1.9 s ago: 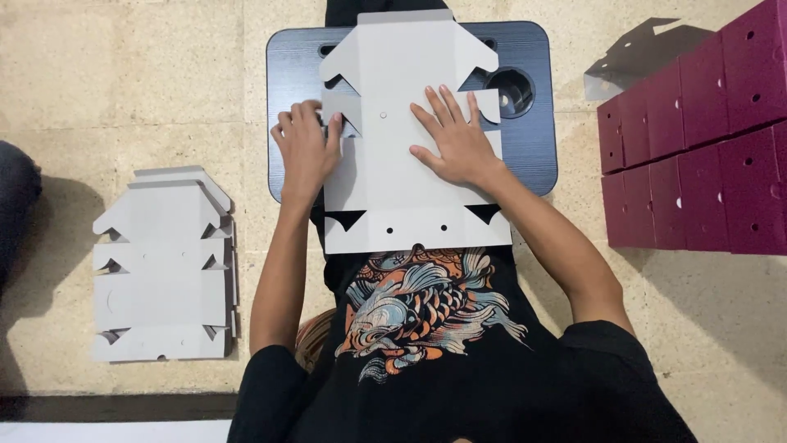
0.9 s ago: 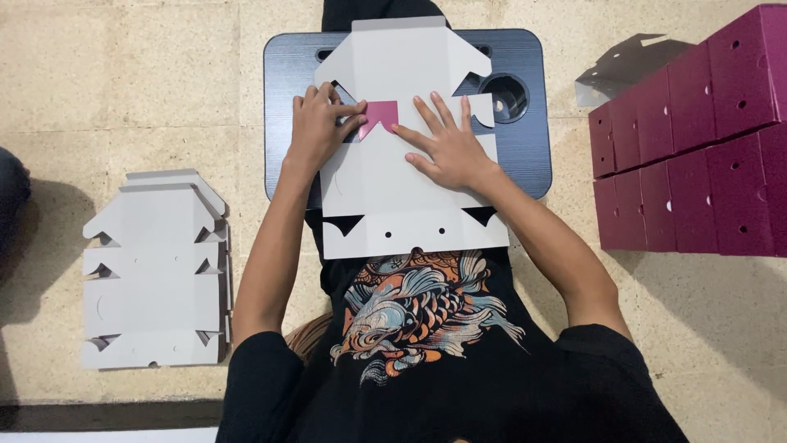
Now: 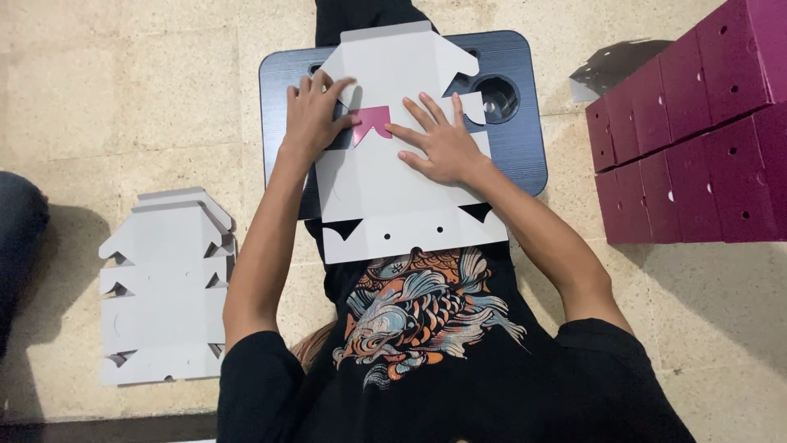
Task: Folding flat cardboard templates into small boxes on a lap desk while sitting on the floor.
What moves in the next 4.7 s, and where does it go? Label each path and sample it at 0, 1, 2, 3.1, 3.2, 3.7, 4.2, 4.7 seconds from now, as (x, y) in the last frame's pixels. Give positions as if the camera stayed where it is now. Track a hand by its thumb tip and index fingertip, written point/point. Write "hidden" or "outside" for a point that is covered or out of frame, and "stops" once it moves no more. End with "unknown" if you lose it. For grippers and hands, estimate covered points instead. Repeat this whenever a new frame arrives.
white and magenta cardboard box template: (398, 141) (398, 124) (397, 108) (392, 108) stops
left hand: (361, 118)/(351, 81) (369, 109)/(361, 51) (443, 177)/(443, 141) (440, 175)/(430, 111) (441, 175)/(425, 109) (440, 175)/(422, 107) (440, 186)/(425, 107) (439, 163)/(427, 106)
right hand: (398, 153)/(384, 125) (396, 138)/(389, 101) (481, 128)/(496, 128) (436, 117)/(467, 73) (435, 106)/(464, 65) (439, 166)/(453, 98) (436, 145)/(458, 73) (434, 100)/(460, 47)

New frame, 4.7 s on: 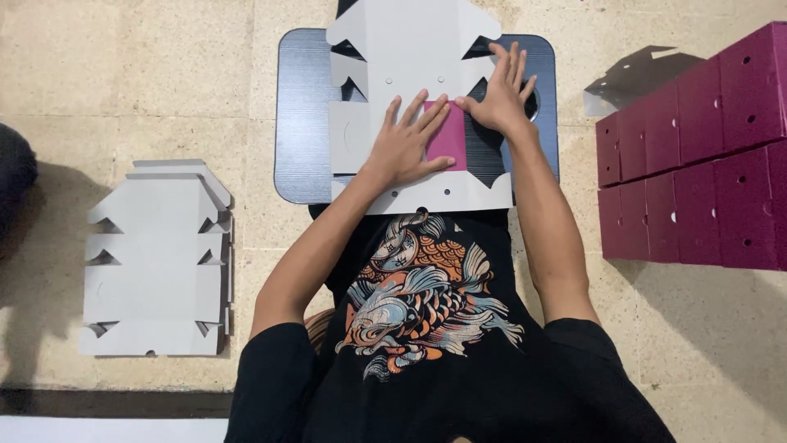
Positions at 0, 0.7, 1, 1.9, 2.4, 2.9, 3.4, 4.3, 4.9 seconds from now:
left hand: (457, 162)/(451, 103) (459, 176)/(449, 103) (459, 172)/(447, 101) (461, 174)/(450, 101) (458, 180)/(448, 100) (459, 180)/(450, 102) (456, 179)/(448, 102) (423, 121)/(431, 100) (343, 134)/(341, 135)
right hand: (457, 98)/(489, 48) (459, 100)/(491, 47) (457, 138)/(479, 72) (458, 97)/(488, 42) (456, 170)/(481, 93) (461, 99)/(493, 44) (458, 175)/(486, 95) (403, 162)/(418, 120) (416, 163)/(425, 117)

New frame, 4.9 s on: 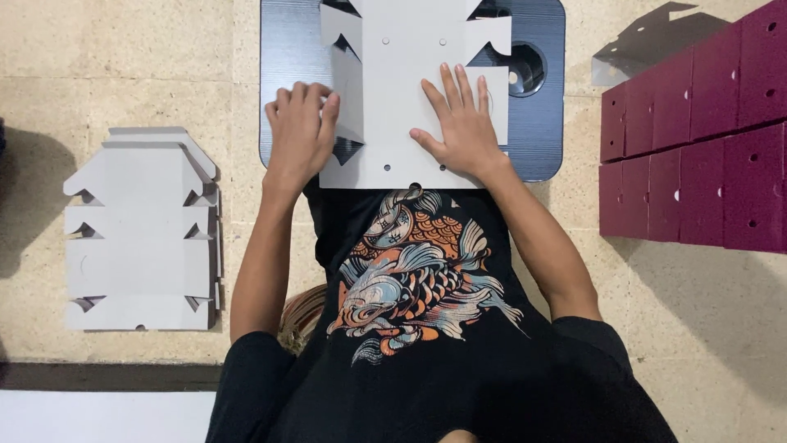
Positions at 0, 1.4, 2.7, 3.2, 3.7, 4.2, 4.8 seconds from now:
left hand: (334, 98)/(332, 99) (373, 64)/(346, 19) (373, 111)/(365, 26) (365, 57)/(367, 18) (374, 127)/(368, 64) (399, 181)/(372, 161) (418, 168)/(395, 139)
right hand: (412, 131)/(423, 80) (406, 157)/(393, 118) (407, 151)/(395, 116) (408, 164)/(393, 120) (413, 186)/(392, 122) (408, 178)/(409, 114) (410, 194)/(403, 153)

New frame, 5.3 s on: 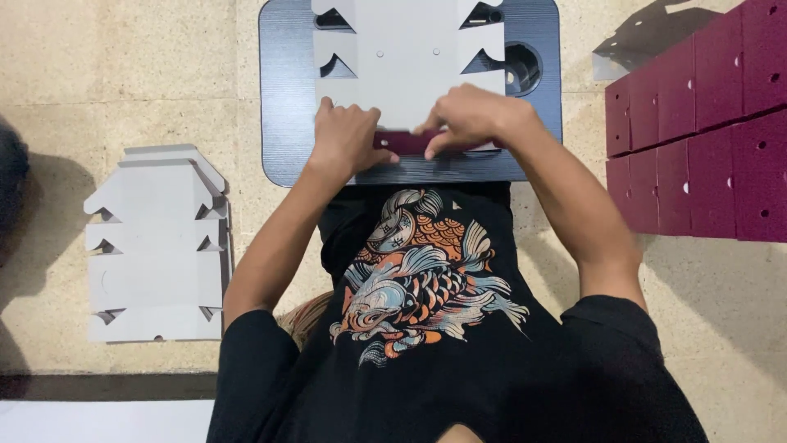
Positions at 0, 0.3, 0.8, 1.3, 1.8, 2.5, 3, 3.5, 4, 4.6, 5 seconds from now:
left hand: (400, 158)/(369, 126) (410, 151)/(395, 96) (409, 161)/(420, 115) (401, 166)/(409, 112) (396, 158)/(409, 118) (376, 163)/(383, 116) (387, 167)/(396, 119) (399, 162)/(406, 113) (438, 165)/(448, 113) (389, 167)/(402, 119) (388, 169)/(392, 110)
right hand: (426, 158)/(417, 134) (417, 154)/(412, 102) (415, 164)/(417, 106) (437, 162)/(450, 78) (392, 167)/(393, 87) (422, 163)/(424, 86) (394, 167)/(391, 91) (455, 164)/(451, 83) (451, 164)/(454, 83) (424, 166)/(417, 93) (384, 167)/(381, 90)

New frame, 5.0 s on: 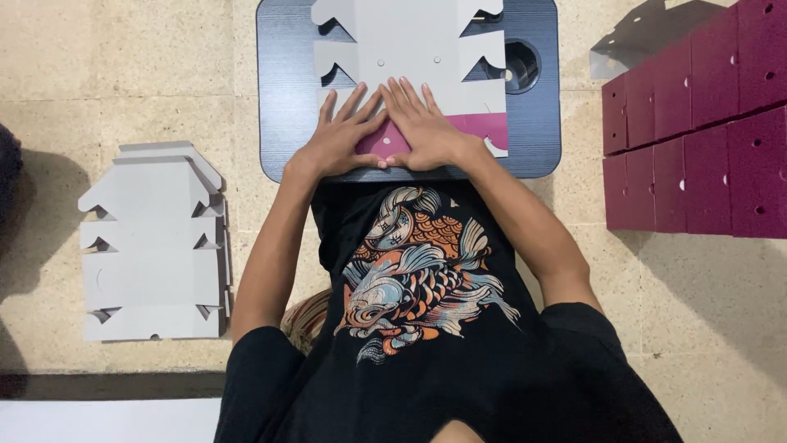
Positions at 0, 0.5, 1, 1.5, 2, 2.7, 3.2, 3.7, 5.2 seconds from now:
white and magenta cardboard box template: (409, 78) (410, 79) (408, 79) (410, 79) (410, 79) (445, 53) (460, 103) (452, 96) (455, 98)
left hand: (387, 166)/(391, 106) (388, 166)/(394, 105) (387, 165)/(394, 105) (389, 167)/(393, 107) (387, 165)/(395, 107) (360, 116)/(377, 117) (316, 128)/(361, 120) (362, 153)/(362, 143) (372, 20)/(357, 1)
right hand: (382, 164)/(380, 86) (455, 162)/(446, 81) (441, 161)/(433, 85) (384, 163)/(381, 86) (453, 162)/(461, 87) (447, 180)/(446, 166) (411, 144)/(404, 102) (423, 149)/(408, 109) (383, 136)/(386, 99)

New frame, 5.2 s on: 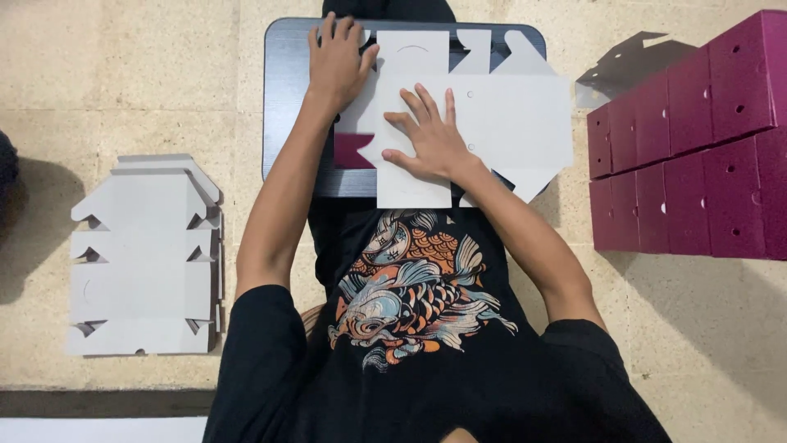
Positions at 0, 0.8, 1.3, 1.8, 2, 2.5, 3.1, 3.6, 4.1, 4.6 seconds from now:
white and magenta cardboard box template: (451, 119) (451, 119) (453, 119) (461, 134) (461, 130) (461, 127) (460, 129) (459, 132) (457, 115) (437, 156)
left hand: (374, 45)/(361, 27) (359, 102)/(340, 76) (356, 104)/(337, 69) (365, 106)/(338, 79) (368, 110)/(324, 60) (369, 110)/(329, 56) (368, 111)/(329, 60) (367, 110)/(329, 60) (361, 110)/(330, 60) (347, 117)/(355, 108)
right hand: (383, 153)/(386, 118) (376, 161)/(387, 117) (362, 78)/(373, 41) (377, 86)/(381, 70) (373, 83)/(392, 39) (351, 80)/(387, 18) (351, 85)/(376, 21) (369, 89)/(393, 20) (331, 87)/(351, 26) (354, 92)/(379, 21)

